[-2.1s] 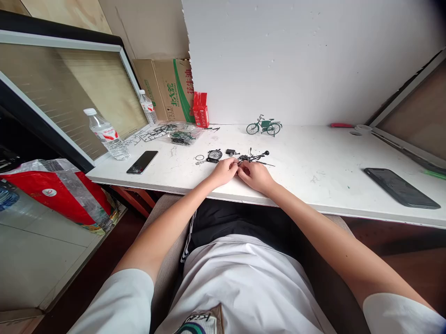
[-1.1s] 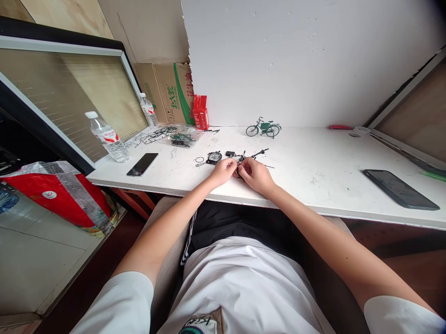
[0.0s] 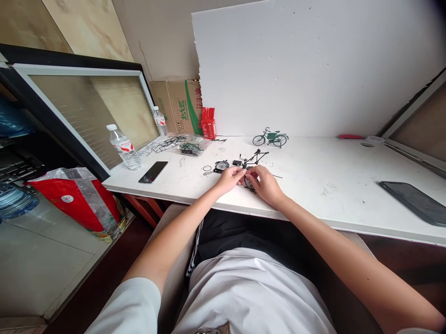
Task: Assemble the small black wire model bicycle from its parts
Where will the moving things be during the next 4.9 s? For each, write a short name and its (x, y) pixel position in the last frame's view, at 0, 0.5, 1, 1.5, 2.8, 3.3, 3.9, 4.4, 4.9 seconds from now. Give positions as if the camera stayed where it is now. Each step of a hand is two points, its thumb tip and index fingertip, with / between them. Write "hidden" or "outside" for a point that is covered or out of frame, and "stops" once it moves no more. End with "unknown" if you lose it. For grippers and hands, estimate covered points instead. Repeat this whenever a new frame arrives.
right hand: (248, 175)/(247, 177) (248, 174)/(249, 175) (248, 172)/(251, 176) (250, 171)/(254, 183) (249, 173)/(252, 181) (248, 172)/(250, 177) (247, 172)/(250, 176) (249, 171)/(253, 182) (250, 171)/(252, 177)

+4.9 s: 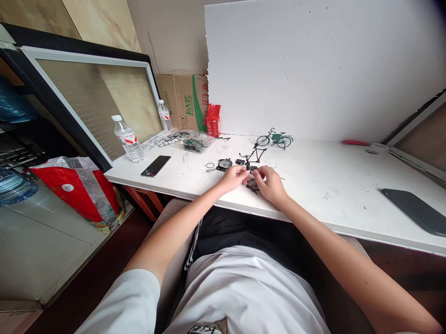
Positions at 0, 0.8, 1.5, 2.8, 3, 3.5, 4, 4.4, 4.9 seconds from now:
partly assembled black wire model bicycle: (252, 163) (248, 161) (249, 161) (251, 163) (249, 164) (246, 168) stops
right hand: (254, 171)/(255, 177) (251, 183)/(258, 172) (258, 172)/(258, 171) (256, 176)/(250, 165) (258, 175)/(249, 166) (263, 179)/(252, 173) (263, 179)/(258, 179) (258, 184)/(258, 170) (254, 181)/(260, 159)

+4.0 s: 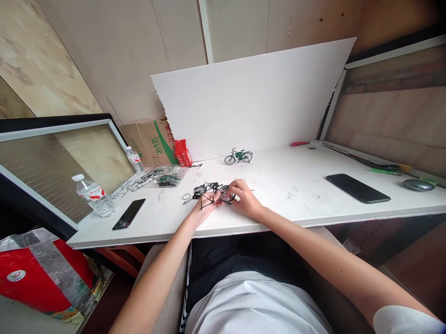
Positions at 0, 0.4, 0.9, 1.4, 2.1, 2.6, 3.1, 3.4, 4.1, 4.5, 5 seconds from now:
right hand: (233, 196)/(228, 198) (229, 203)/(224, 191) (225, 202)/(223, 181) (223, 203)/(222, 181) (223, 202)/(221, 184) (226, 195)/(224, 196) (226, 193)/(231, 197) (225, 195)/(226, 195) (228, 194)/(232, 200) stops

